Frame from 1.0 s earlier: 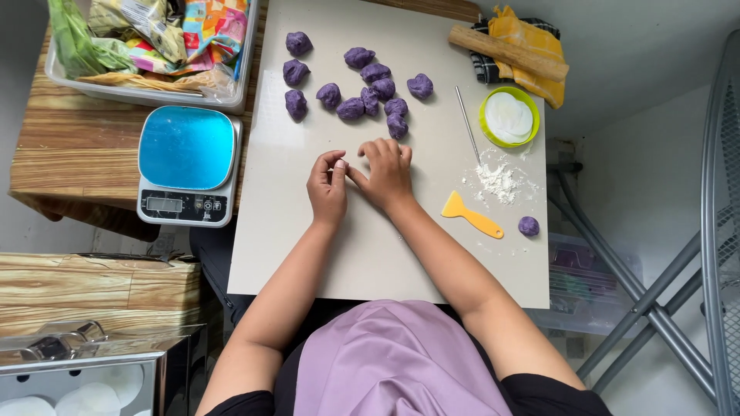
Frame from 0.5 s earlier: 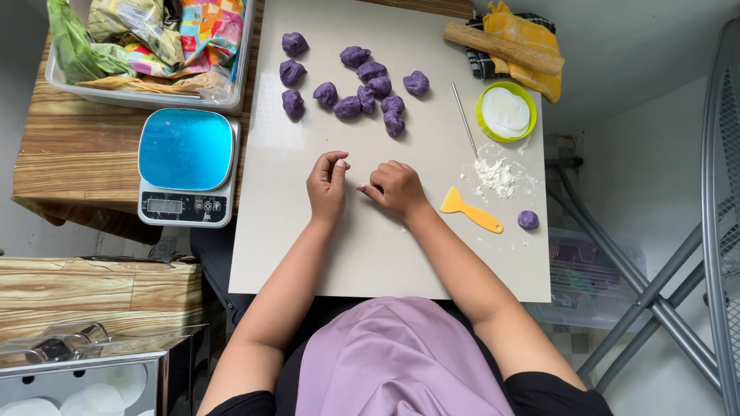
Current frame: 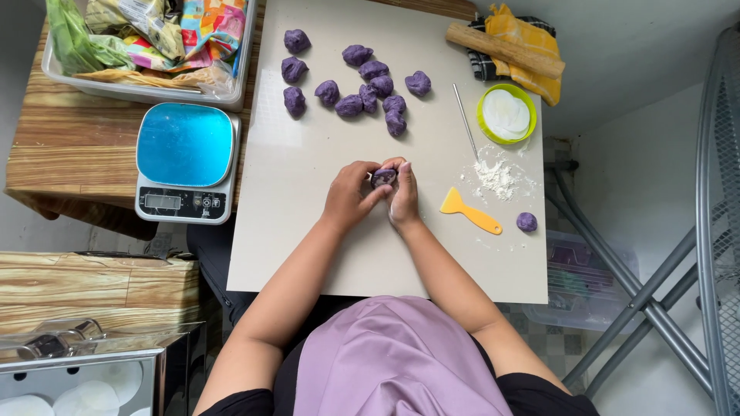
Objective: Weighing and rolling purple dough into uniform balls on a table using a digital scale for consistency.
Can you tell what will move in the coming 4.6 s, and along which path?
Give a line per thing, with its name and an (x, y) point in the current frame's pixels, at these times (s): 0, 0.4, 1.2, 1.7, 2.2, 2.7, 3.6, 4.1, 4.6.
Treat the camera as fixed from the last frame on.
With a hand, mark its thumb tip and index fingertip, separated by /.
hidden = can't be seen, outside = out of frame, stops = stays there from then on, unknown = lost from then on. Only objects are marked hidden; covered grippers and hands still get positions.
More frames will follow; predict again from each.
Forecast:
purple dough piece: (384, 177) (365, 170) (379, 170) (369, 171) (375, 180) (364, 173) (341, 161) (353, 167) (372, 181)
left hand: (390, 190)/(381, 168) (364, 169)/(361, 173) (374, 177)/(371, 156) (367, 177)/(366, 170) (378, 191)/(374, 164) (368, 174)/(368, 171) (345, 159)/(351, 159) (354, 181)/(351, 149) (368, 181)/(378, 158)
right hand: (406, 162)/(383, 174) (360, 184)/(374, 153) (384, 174)/(384, 157) (379, 175)/(382, 156) (378, 172)/(376, 178) (375, 178)/(364, 183) (361, 188)/(360, 189) (456, 181)/(479, 164) (376, 204)/(383, 173)

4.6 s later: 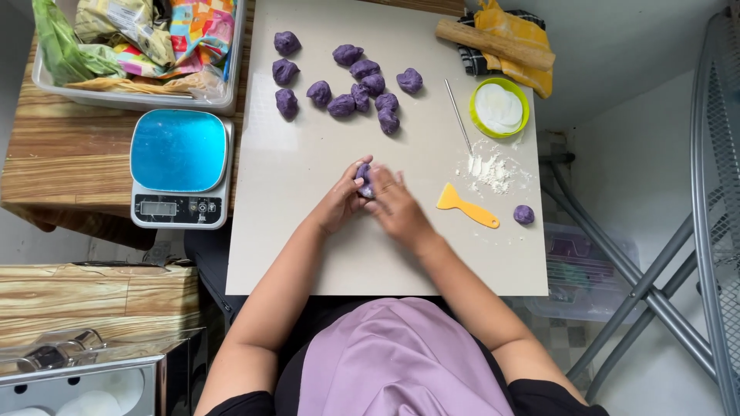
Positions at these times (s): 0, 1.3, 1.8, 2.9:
purple dough piece: (364, 180) (381, 189) (360, 179) (377, 187)
left hand: (360, 180)/(369, 158) (385, 206)/(380, 172) (356, 178)/(366, 170) (372, 192)/(384, 187)
right hand: (369, 203)/(374, 172) (389, 183)/(385, 183) (373, 192)/(377, 164) (373, 195)/(373, 181)

